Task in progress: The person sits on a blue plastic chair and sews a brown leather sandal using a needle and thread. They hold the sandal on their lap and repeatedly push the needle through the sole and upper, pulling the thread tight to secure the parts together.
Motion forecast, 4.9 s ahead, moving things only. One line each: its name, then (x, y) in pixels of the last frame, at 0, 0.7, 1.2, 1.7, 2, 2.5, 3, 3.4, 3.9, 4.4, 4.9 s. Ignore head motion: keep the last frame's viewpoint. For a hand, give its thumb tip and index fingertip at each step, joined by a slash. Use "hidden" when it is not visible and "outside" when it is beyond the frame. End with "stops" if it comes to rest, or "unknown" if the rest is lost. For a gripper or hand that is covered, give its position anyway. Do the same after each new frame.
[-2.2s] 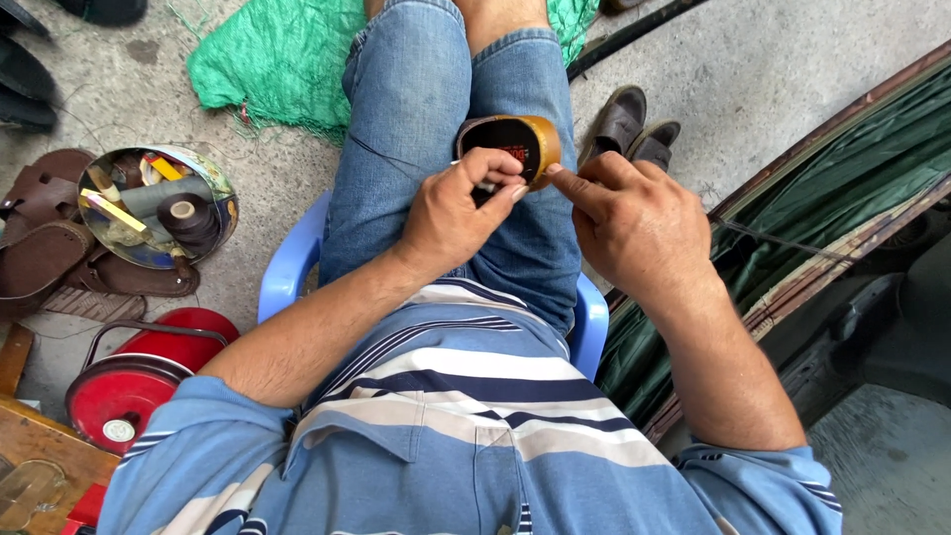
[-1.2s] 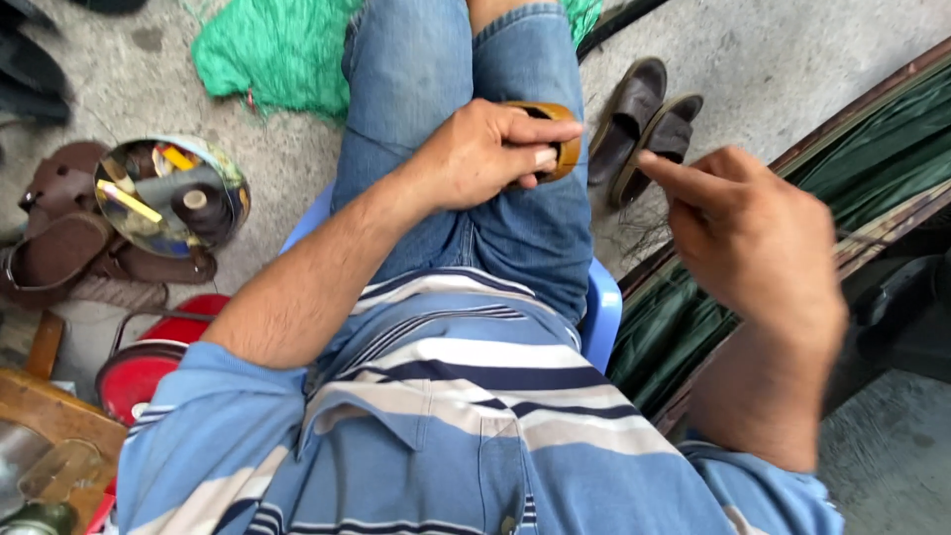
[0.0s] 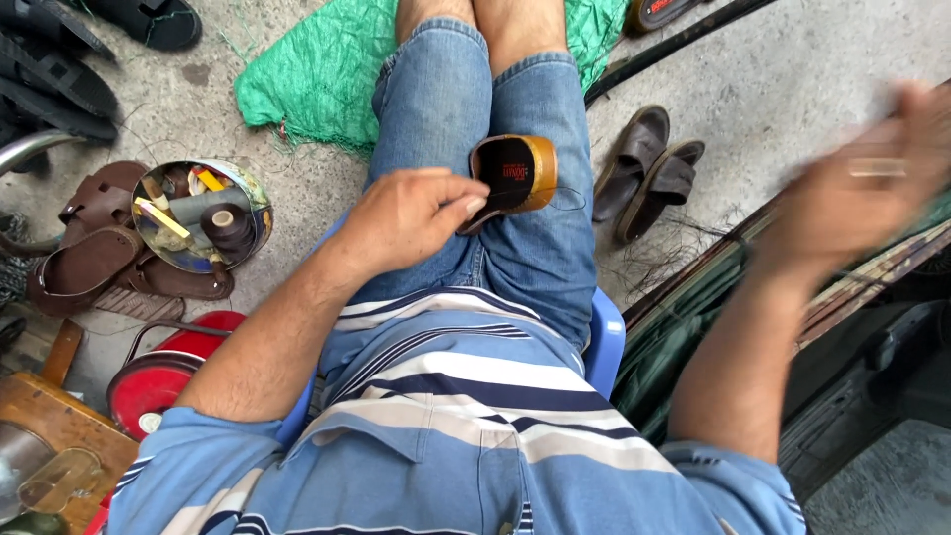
brown leather sandal with tan sole: (513, 175) (528, 171) (506, 175) (512, 161) (520, 149) (521, 164) (531, 149) (539, 166) (539, 166) (537, 185) (517, 165)
sewing awl with brass collar: (877, 166) (604, 207) (566, 177) (543, 184) (546, 181) (551, 175) (555, 176) (552, 178) (549, 176) (605, 194) (527, 208)
black sewing thread: hidden hidden (474, 188) (393, 168) (400, 163) (507, 191) (410, 149) (400, 151) hidden hidden hidden
left hand: (475, 200)/(487, 188) (520, 192)/(533, 170) (254, 73)/(222, 39) (525, 201)/(523, 191) (546, 192)/(550, 181) (490, 193)/(488, 194) (539, 196)/(579, 153) (520, 186)/(549, 114) (514, 173)/(550, 115) (528, 177)/(556, 146) (505, 224)/(507, 138)
right hand: (861, 134)/(873, 94) (563, 205)/(566, 202) (596, 204)/(574, 168) (587, 199)/(548, 174) (583, 188)/(565, 170) (578, 193)/(564, 184) (579, 200)/(569, 185) (577, 195)/(561, 184) (575, 198)/(556, 173) (582, 207)/(590, 162) (527, 211)/(514, 195)

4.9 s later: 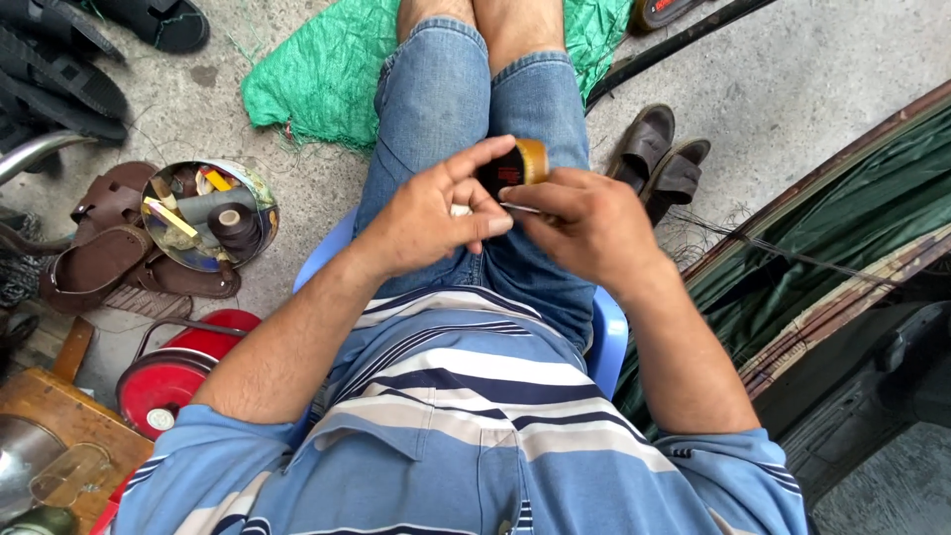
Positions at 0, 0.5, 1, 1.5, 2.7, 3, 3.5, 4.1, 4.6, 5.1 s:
brown leather sandal with tan sole: (514, 165) (508, 173) (526, 174) (505, 179) (517, 163) (531, 153) (553, 177) (520, 173) (524, 160) (524, 172)
sewing awl with brass collar: (523, 208) (567, 203) (608, 199) (563, 179) (542, 181) (559, 178) (589, 175) (627, 170) (612, 172) (606, 163)
black sewing thread: hidden hidden hidden (486, 187) hidden hidden hidden (568, 169) (557, 163) (549, 166)
left hand: (502, 224)/(504, 138) (476, 210)/(492, 205) (520, 192)/(532, 168) (255, 98)/(235, 123) (520, 195)/(522, 192) (531, 193)/(545, 185) (550, 190)/(579, 170) (512, 212)/(529, 148) (544, 198)/(551, 160) (530, 174)/(535, 164)
right hand: (523, 212)/(510, 195) (628, 152)/(630, 135) (564, 197)/(567, 193) (588, 201)/(560, 163) (573, 197)/(561, 185) (576, 201)/(565, 185) (628, 221)/(599, 191) (580, 179)/(589, 135) (569, 172)/(570, 164) (565, 167)/(566, 169)

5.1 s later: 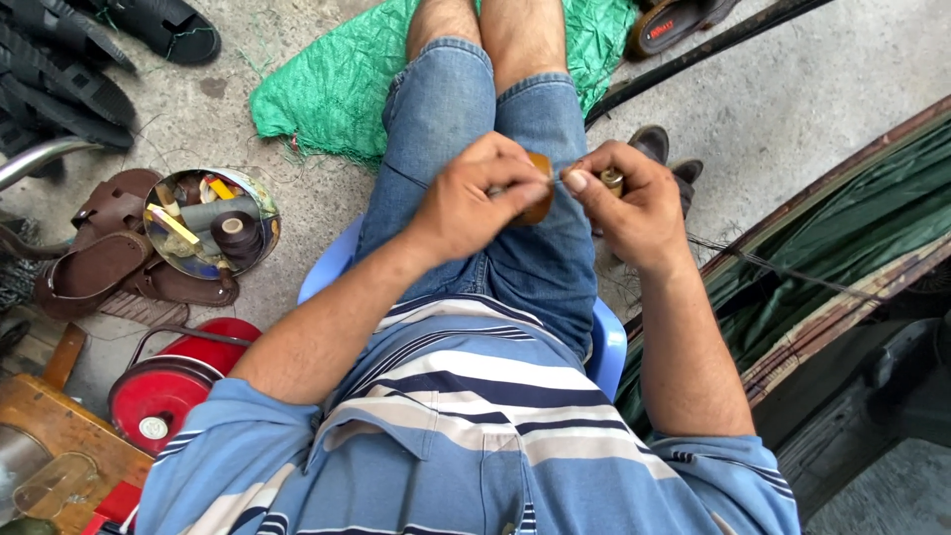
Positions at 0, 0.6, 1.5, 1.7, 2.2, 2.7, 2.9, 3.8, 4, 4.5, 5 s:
brown leather sandal with tan sole: (532, 184) (517, 166) (537, 191) (542, 185) (529, 159) (521, 173) (521, 173) (537, 150) (546, 146) (561, 138) (544, 143)
sewing awl with brass collar: (611, 178) (618, 188) (628, 202) (625, 191) (606, 222) (591, 214) (584, 211) (579, 202) (592, 198) (579, 187) hidden
black sewing thread: (556, 180) hidden hidden hidden hidden hidden (426, 174) (424, 186) (427, 178) hidden hidden
left hand: (538, 187)/(543, 177) (510, 201)/(513, 150) (530, 207)/(538, 186) (537, 206)/(536, 173) (551, 232)/(555, 177) (415, 163)/(432, 154) (296, 152)/(289, 154) (566, 210)/(570, 201) (583, 206)/(586, 200) (553, 211)/(559, 204) (562, 197)/(594, 188)
right hand: (571, 181)/(572, 182) (543, 182)/(550, 173) (580, 198)/(577, 192) (588, 191)/(582, 190) (577, 211)/(577, 214) (640, 203)/(629, 164) (610, 243)/(591, 208) (615, 226)/(587, 201) (616, 216)/(602, 201) (600, 210)/(588, 195) (627, 233)/(606, 200)

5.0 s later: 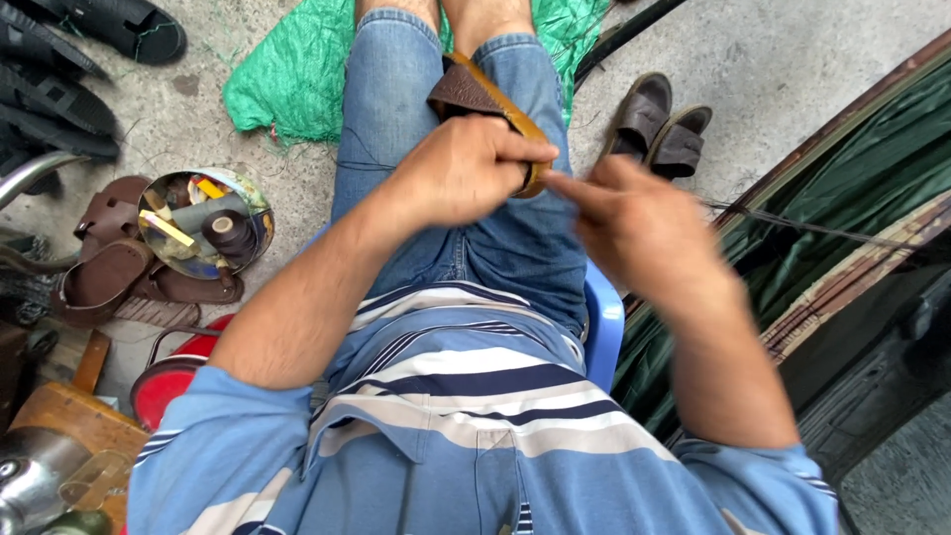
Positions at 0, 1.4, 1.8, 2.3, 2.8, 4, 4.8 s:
brown leather sandal with tan sole: (495, 113) (476, 131) (477, 120) (467, 125) (473, 111) (483, 132) (476, 128)
sewing awl with brass collar: hidden (571, 182) (585, 177) (554, 169) (519, 159) (516, 193) (575, 198)
left hand: (518, 173)/(555, 158) (451, 213)/(463, 215) (489, 178)/(501, 150) (271, 74)/(277, 80) (506, 190)/(505, 159) (449, 225)/(447, 222) (497, 188)/(530, 164)
right hand: (594, 206)/(568, 171) (542, 177)/(556, 168) (542, 176)/(542, 171) (623, 136)/(608, 93) (552, 176)/(527, 159) (541, 221)/(530, 207) (587, 226)/(579, 172)

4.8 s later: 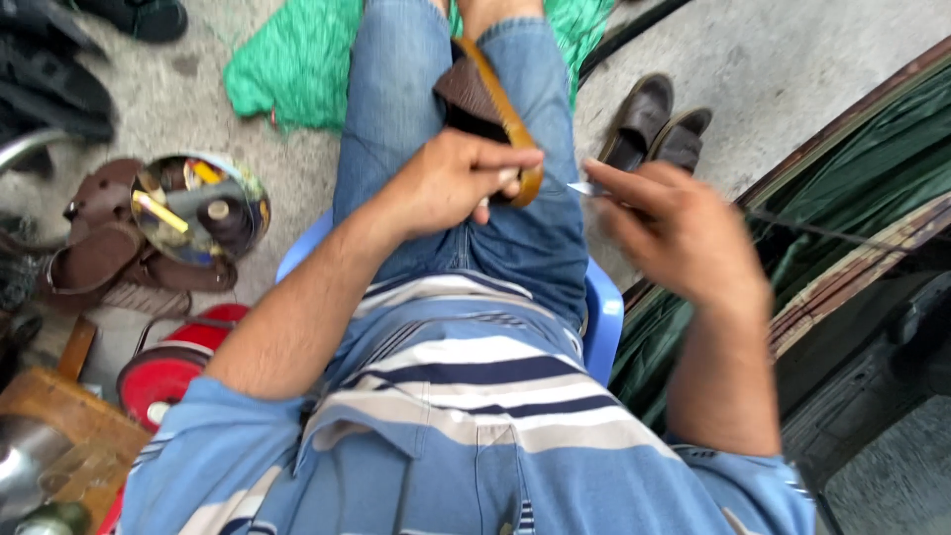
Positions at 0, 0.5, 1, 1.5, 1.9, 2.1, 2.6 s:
brown leather sandal with tan sole: (487, 116) (481, 129) (475, 114) (470, 130) (473, 130) (470, 126) (466, 134)
sewing awl with brass collar: (584, 189) (590, 203) (543, 202) (561, 205) (574, 204) (577, 212) (527, 197)
black sewing thread: hidden (379, 155) (432, 171) (482, 186) (526, 199) (526, 208) (459, 186)
left hand: (505, 177)/(539, 154) (497, 215)/(507, 159) (486, 201)/(493, 151) (460, 236)/(470, 241) (484, 194)/(494, 180) (495, 203)/(501, 173) (296, 150)/(270, 87)
right hand: (595, 216)/(589, 163) (551, 200)/(553, 183) (514, 195)/(513, 184) (528, 197)/(531, 171) (535, 197)/(531, 194) (539, 212)/(542, 211) (546, 207)/(518, 182)

